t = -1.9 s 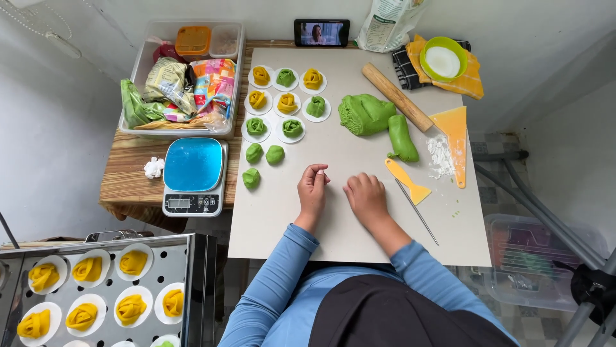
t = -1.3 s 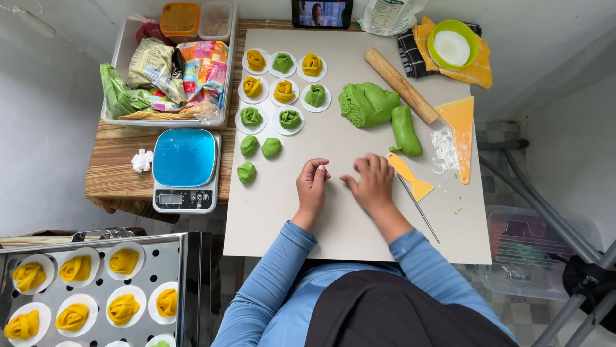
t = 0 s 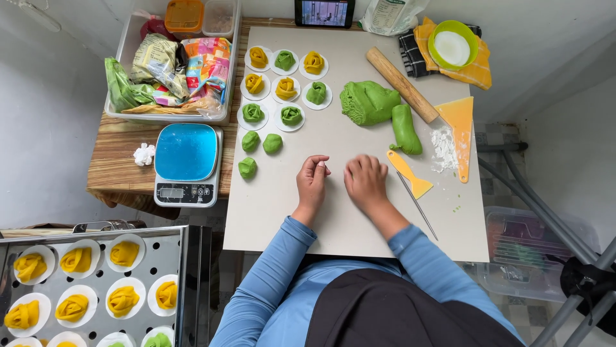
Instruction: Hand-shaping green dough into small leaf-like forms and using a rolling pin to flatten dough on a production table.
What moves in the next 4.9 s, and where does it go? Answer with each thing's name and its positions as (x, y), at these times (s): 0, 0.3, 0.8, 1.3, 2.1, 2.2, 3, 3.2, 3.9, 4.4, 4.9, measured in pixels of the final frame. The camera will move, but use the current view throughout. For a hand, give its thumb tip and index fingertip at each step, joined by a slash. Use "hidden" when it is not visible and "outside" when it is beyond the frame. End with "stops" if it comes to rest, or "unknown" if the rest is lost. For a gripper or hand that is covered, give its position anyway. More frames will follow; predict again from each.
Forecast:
small green dough piece: hidden hidden (372, 214) hidden hidden hidden (366, 200) (362, 206) (348, 169) stops
right hand: (345, 172)/(350, 173) (328, 146)/(336, 148) (355, 209)/(370, 212) (327, 150)/(338, 138) (340, 189)/(346, 190) (337, 177)/(343, 176) (351, 199)/(358, 194) (344, 204)/(359, 204) (329, 170)/(340, 162) (334, 198)/(351, 193) (327, 171)/(342, 167)

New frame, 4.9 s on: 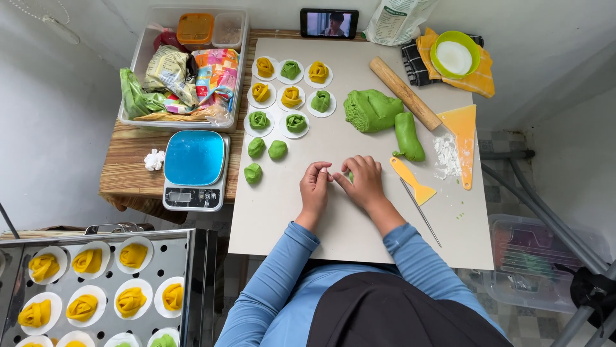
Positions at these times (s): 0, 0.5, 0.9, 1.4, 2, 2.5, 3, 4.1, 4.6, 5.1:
small green dough piece: (352, 176) hidden hidden hidden (353, 172) (357, 189) (358, 189) (350, 180) (349, 180) (351, 185)
left hand: (322, 169)/(330, 165) (323, 169)/(330, 165) (321, 169)/(328, 165) (324, 169)/(332, 165) (330, 172)/(331, 163) (360, 196)/(355, 179) (358, 213)/(346, 175) (347, 186)/(342, 168) (346, 190)/(340, 169) (356, 195)/(353, 174)
right hand: (331, 177)/(346, 172) (340, 197)/(354, 197) (330, 159)/(341, 158) (347, 211)/(365, 215) (361, 149)/(356, 138) (375, 175)/(375, 166) (364, 204)/(367, 182) (353, 190)/(357, 177) stops

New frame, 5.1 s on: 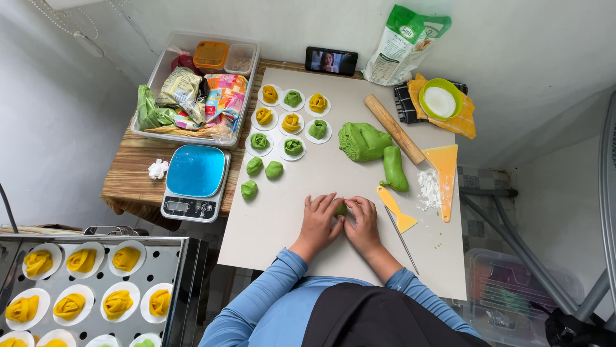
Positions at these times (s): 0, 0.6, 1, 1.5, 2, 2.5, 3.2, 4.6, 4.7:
wooden rolling pin: (394, 129) (393, 127) (404, 120) (467, 169) (446, 176) (370, 187) (476, 181) (361, 182) (358, 187)
left hand: (343, 218)/(342, 198) (343, 220)/(347, 201) (341, 220)/(345, 201) (340, 216)/(341, 200) (315, 203)/(311, 187) stops
right hand: (342, 217)/(344, 202) (404, 148)/(412, 135) (411, 147)/(419, 136) (433, 182)/(453, 174) (404, 188)/(422, 177) (343, 202)/(353, 187) (441, 188)/(469, 181) (337, 199)/(351, 187) (335, 207)/(349, 193)

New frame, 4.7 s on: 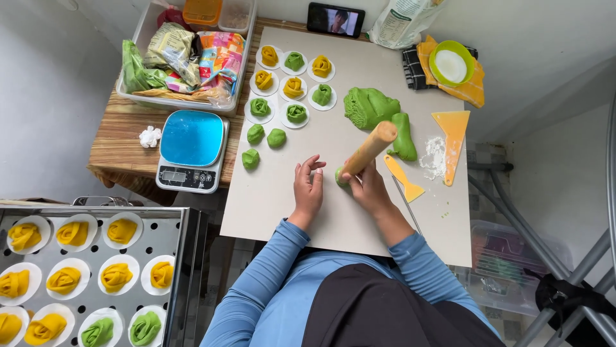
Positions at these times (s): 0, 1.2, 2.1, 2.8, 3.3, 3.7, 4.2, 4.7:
wooden rolling pin: (368, 151) (346, 168) (347, 170) (349, 179) (349, 164) (349, 157) (349, 173) (352, 172)
left hand: (318, 170)/(319, 156) (321, 171)/(307, 154) (325, 162)/(324, 139) (331, 178)/(327, 155) (331, 153)/(322, 126) (333, 144)/(318, 116) (338, 170)/(326, 144) (329, 182)/(304, 157)
right hand: (343, 173)/(358, 158) (364, 183)/(367, 166) (370, 158)/(366, 141) (369, 174)/(369, 152) (368, 152)/(376, 121) (365, 142)/(375, 107) (364, 167)/(370, 142) (366, 185)/(377, 170)

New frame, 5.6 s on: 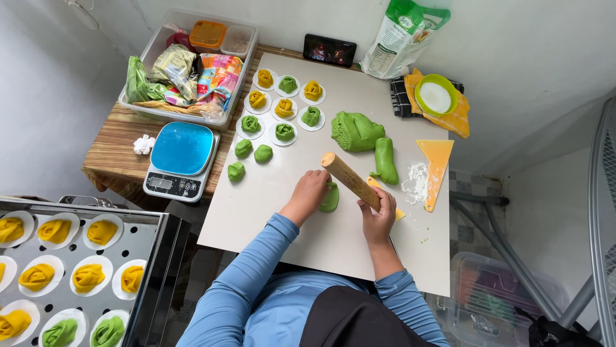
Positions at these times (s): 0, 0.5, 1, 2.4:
small green dough piece: (328, 195) (329, 196) (321, 194) (314, 190)
left hand: (327, 188)/(327, 181) (319, 189)/(318, 174) (318, 209)/(308, 182) (314, 213)/(294, 181)

